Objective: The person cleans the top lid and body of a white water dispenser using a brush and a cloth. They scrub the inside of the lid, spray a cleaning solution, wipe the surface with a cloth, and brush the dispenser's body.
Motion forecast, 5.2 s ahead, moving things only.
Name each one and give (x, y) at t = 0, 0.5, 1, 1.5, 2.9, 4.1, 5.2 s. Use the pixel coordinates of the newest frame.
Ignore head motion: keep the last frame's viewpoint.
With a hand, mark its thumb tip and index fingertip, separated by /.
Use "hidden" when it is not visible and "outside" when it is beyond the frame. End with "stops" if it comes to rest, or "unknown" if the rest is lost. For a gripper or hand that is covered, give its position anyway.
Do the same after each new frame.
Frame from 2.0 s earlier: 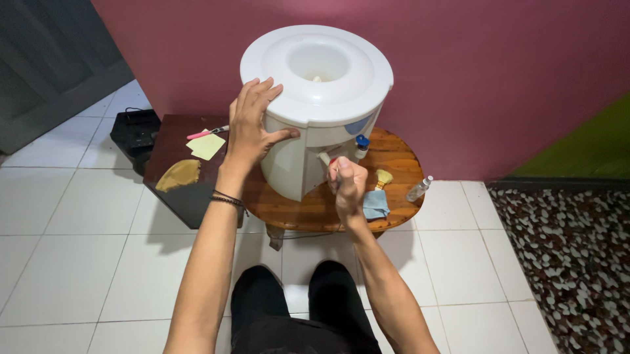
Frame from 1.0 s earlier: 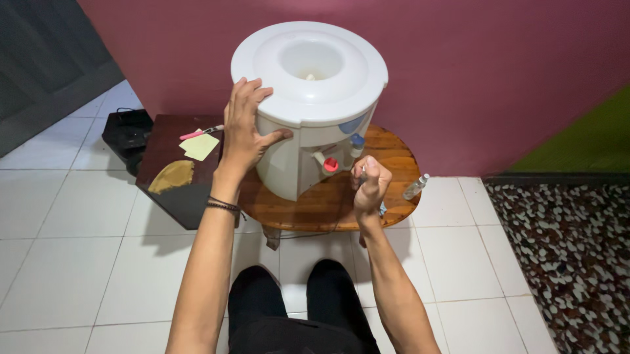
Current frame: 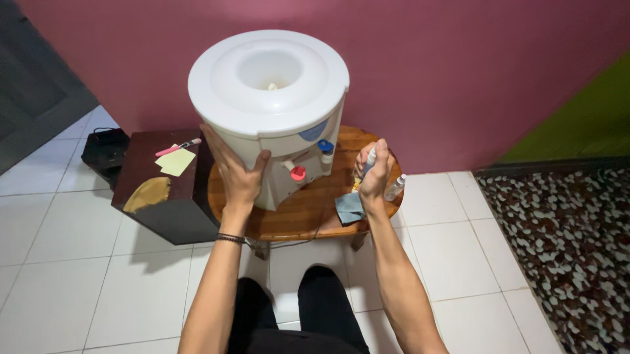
small blue spray bottle with white top: (369, 162) (355, 172) (365, 185) (374, 196) stops
paintbrush with yellow bristles and red-tipped handle: (356, 185) (356, 185) (356, 185) (356, 185) (358, 179) (338, 167) (291, 167)
left hand: (271, 153)/(208, 126) (254, 155)/(202, 120) (223, 163)/(206, 129) (250, 204)/(247, 187) (362, 184)/(353, 178) (231, 175)/(237, 172) (223, 116)/(234, 103)
right hand: (383, 141)/(367, 161) (364, 156)/(351, 175) (297, 181)/(296, 199) (378, 192)/(371, 188) (379, 214)/(403, 205) (342, 172)/(341, 168) (294, 172)/(296, 167)

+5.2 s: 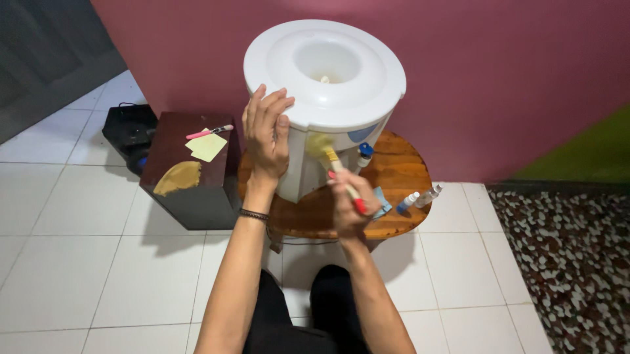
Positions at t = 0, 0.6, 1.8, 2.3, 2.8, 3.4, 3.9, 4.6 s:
paintbrush with yellow bristles and red-tipped handle: (339, 172) (353, 174) (345, 169) (333, 159) (354, 159) (334, 171) (339, 174) (371, 173)
right hand: (342, 178)/(343, 172) (350, 179)/(351, 173) (342, 171)/(342, 165) (341, 168)/(342, 159) (350, 165)/(347, 158) (333, 177)/(334, 171) (349, 179)/(349, 172) (369, 177)/(369, 168)

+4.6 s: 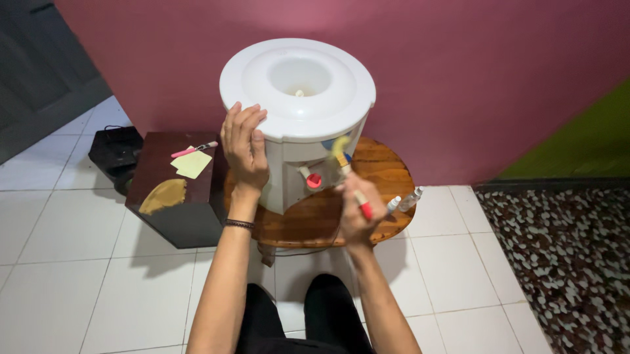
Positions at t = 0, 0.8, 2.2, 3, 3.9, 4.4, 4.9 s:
paintbrush with yellow bristles and red-tipped handle: (350, 177) (359, 174) (352, 175) (340, 175) (315, 179) (305, 179) (345, 174)
right hand: (350, 181)/(349, 173) (368, 175)/(363, 168) (357, 181)/(353, 173) (340, 182)/(339, 173) (312, 182)/(312, 175) (309, 183)/(309, 176) (344, 178)/(343, 169)

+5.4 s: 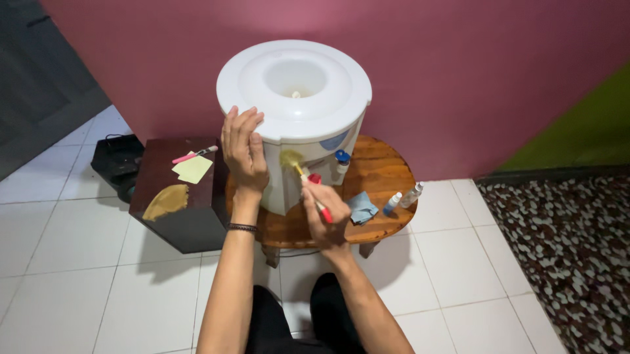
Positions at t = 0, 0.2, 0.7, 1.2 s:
paintbrush with yellow bristles and red-tipped handle: (306, 183) (325, 179) (320, 183) (372, 161)
right hand: (316, 191)/(314, 182) (321, 184)/(319, 178) (328, 184)/(324, 179) (378, 162)/(372, 156)

